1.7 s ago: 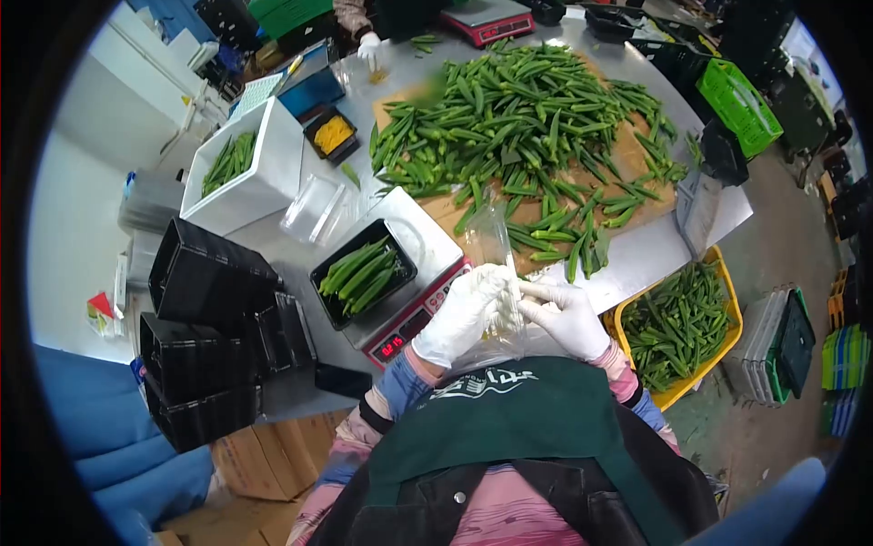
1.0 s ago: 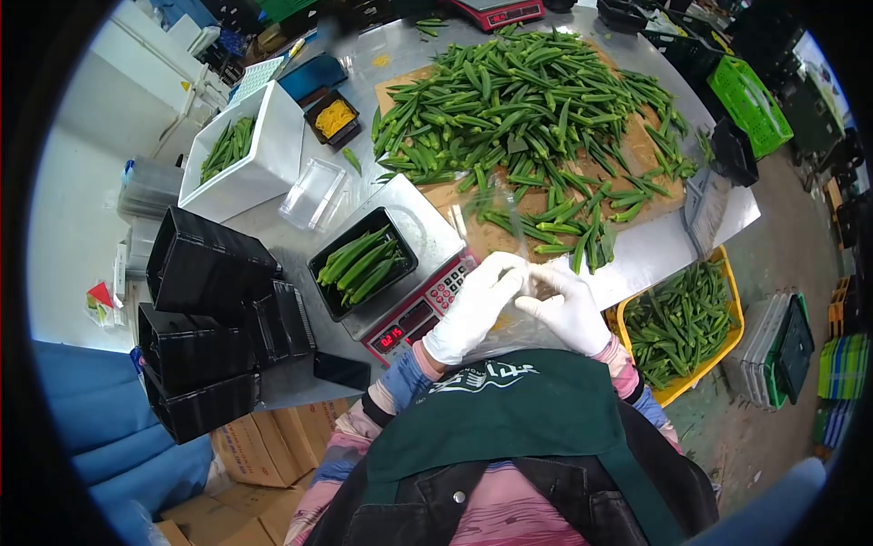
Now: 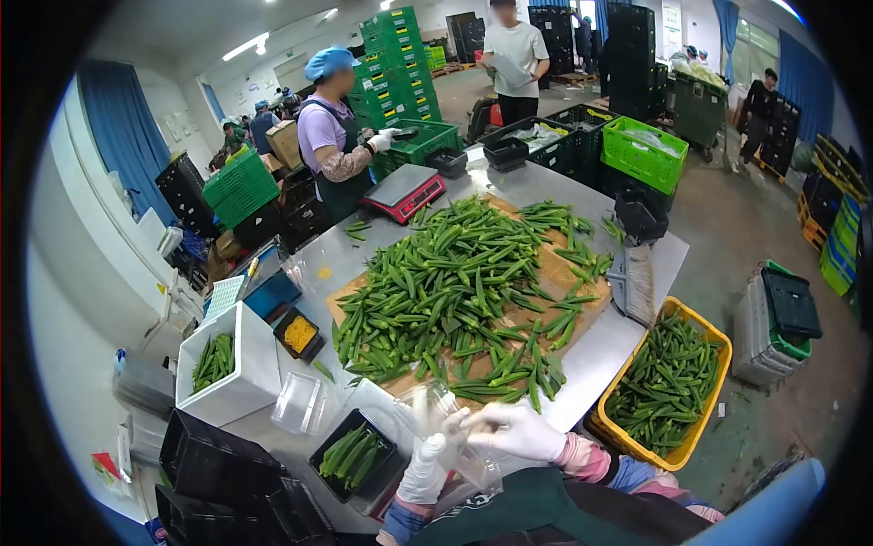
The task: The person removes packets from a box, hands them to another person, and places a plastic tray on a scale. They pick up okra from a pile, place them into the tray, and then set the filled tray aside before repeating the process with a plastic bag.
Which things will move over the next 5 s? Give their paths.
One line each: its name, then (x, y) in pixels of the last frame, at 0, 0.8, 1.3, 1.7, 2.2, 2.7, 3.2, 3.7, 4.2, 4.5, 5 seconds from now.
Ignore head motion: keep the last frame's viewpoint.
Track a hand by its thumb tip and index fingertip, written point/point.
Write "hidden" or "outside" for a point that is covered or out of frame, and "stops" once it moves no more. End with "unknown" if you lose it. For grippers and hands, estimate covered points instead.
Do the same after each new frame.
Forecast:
clear plastic lid: (453, 430) (452, 428) (452, 411) (425, 351) (451, 387) (376, 437) (348, 452) (349, 453) (349, 454) (343, 455) (380, 478)
clear plastic lid: (461, 440) (463, 436) (470, 429) (519, 332) (504, 360) (488, 388) stops
black tray filled with okra: (353, 456) (353, 456) (353, 456) (353, 456) (353, 456) (353, 456) (353, 455) (354, 456) (355, 455) (350, 456) (388, 481)
left hand: (441, 438)/(426, 389) (451, 443)/(440, 392) (462, 418)/(448, 388) (449, 352)/(406, 348) (440, 379)/(441, 368) (324, 440)/(317, 427) (308, 460)/(305, 450) (307, 458)/(308, 450) (343, 502)/(342, 496) (339, 505)/(337, 498) (359, 500)/(373, 487)
right hand: (471, 444)/(468, 429) (466, 456)/(459, 463) (468, 439)/(466, 434) (533, 346)/(525, 343) (499, 376)/(488, 377) (394, 396)/(389, 367) (359, 417)/(349, 398) (362, 414)/(354, 398) (397, 439)/(396, 441) (390, 427)/(391, 428) (403, 426)/(404, 433)

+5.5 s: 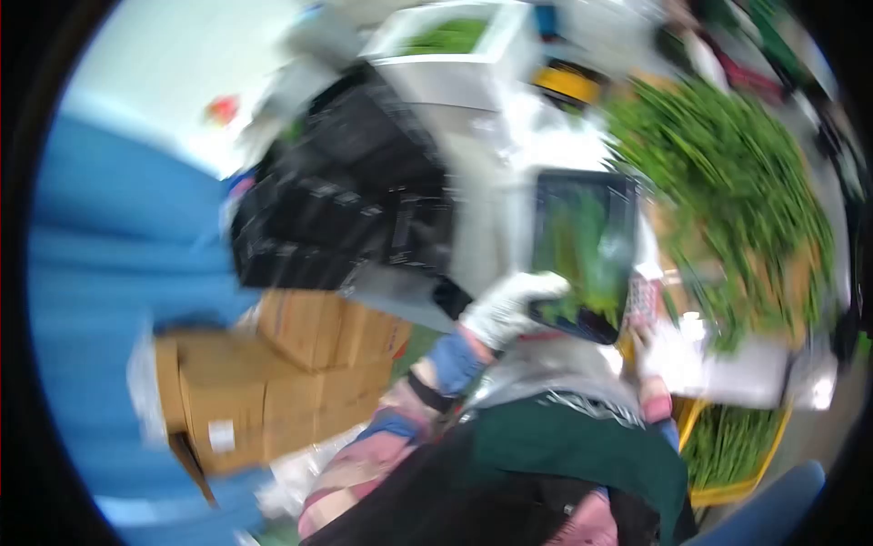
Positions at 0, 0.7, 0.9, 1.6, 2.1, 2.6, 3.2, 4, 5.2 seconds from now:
clear plastic lid: (582, 253) (468, 312) (440, 314) (430, 342) (432, 338) (538, 346) (614, 296) (761, 81) (756, 103)
black tray filled with okra: (582, 255) (476, 303) (446, 307) (437, 334) (444, 332) (538, 347) (609, 299) (760, 85) (750, 103)
left hand: (557, 312)/(567, 293) (481, 335)/(469, 296) (453, 337)/(449, 308) (440, 367)/(433, 315) (447, 371)/(449, 326) (507, 374)/(512, 314) (574, 298)/(577, 275) (490, 137)/(469, 124) (434, 221)/(438, 223)
right hand: (635, 335)/(637, 326) (499, 312)/(492, 308) (485, 328)/(479, 327) (468, 343)/(464, 347) (482, 316)/(472, 323) (565, 188)/(522, 216) (659, 387)/(649, 363) (765, 104)/(767, 107) (691, 311)/(692, 299)

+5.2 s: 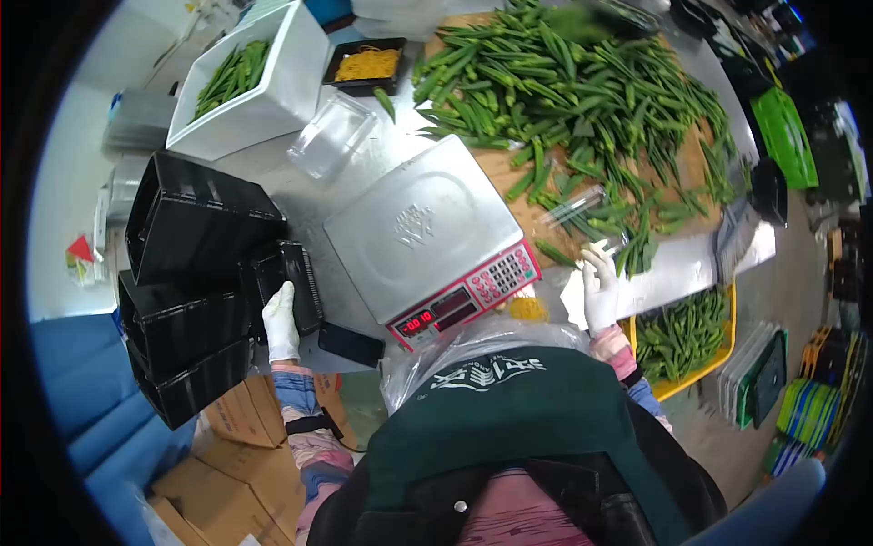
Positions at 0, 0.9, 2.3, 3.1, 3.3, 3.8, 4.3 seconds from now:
clear plastic lid: (584, 225) (591, 226) (686, 241) stops
empty black plastic tray: (280, 287) (273, 286) (434, 231) (428, 236) stops
handful of okra pods: hidden hidden (607, 218) (614, 246) (580, 271) (521, 295) (541, 292)
left hand: (288, 285)/(293, 284) (300, 298)/(292, 300) (467, 285)/(463, 263) (571, 285)/(572, 273) (578, 290)/(576, 274) (544, 297)/(542, 286) (558, 288)/(561, 287)
right hand: (586, 267)/(584, 254) (585, 256)/(594, 256) (589, 234)/(594, 227) (622, 246)/(604, 242) (587, 276)/(575, 267) (572, 258)/(561, 254) (579, 291)/(575, 293)

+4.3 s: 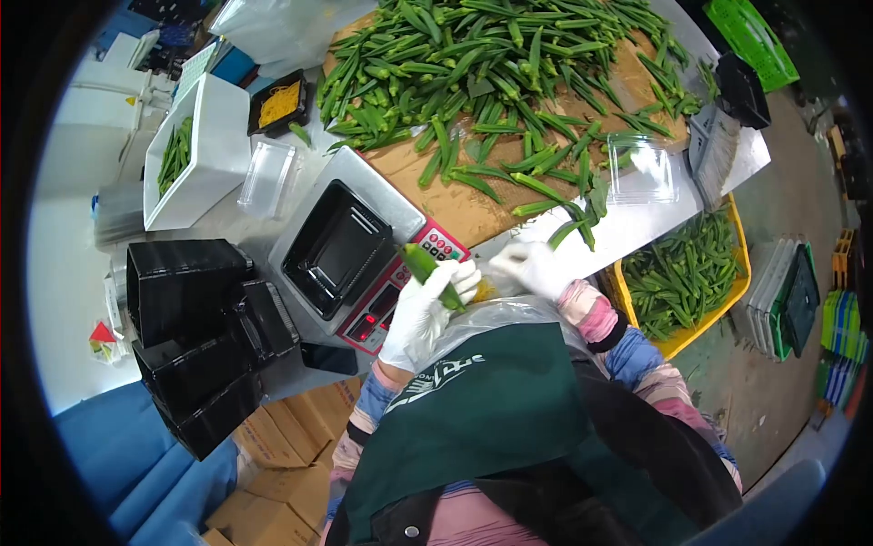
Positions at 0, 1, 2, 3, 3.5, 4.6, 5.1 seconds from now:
handful of okra pods: (431, 277) (434, 280) (432, 282) (440, 278) (436, 281) (432, 273) (419, 260)
left hand: (447, 269)/(458, 265) (451, 273)/(458, 265) (447, 272)/(456, 267) (457, 270)/(466, 265) (450, 274)/(461, 267) (456, 273)/(457, 260) (440, 256)/(449, 245)
right hand: (500, 262)/(503, 263) (613, 197)/(600, 193) (549, 168)/(570, 158) (599, 200)/(602, 188) (609, 190)/(591, 191) (462, 163)/(466, 156) (452, 129)/(453, 140)

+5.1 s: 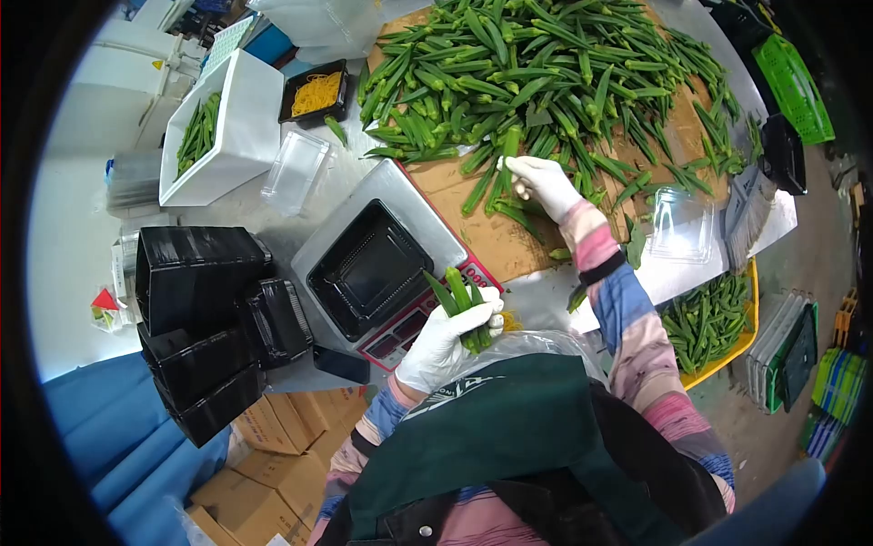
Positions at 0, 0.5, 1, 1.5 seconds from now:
okra pod: (477, 192) (477, 192) (471, 202) (522, 225)
left hand: (486, 309)/(494, 295) (486, 292)/(493, 281) (485, 301)/(489, 285) (477, 296)/(482, 270)
right hand: (507, 163)/(506, 174) (492, 305)/(500, 294) (461, 199)/(487, 198) (522, 236)/(529, 247)

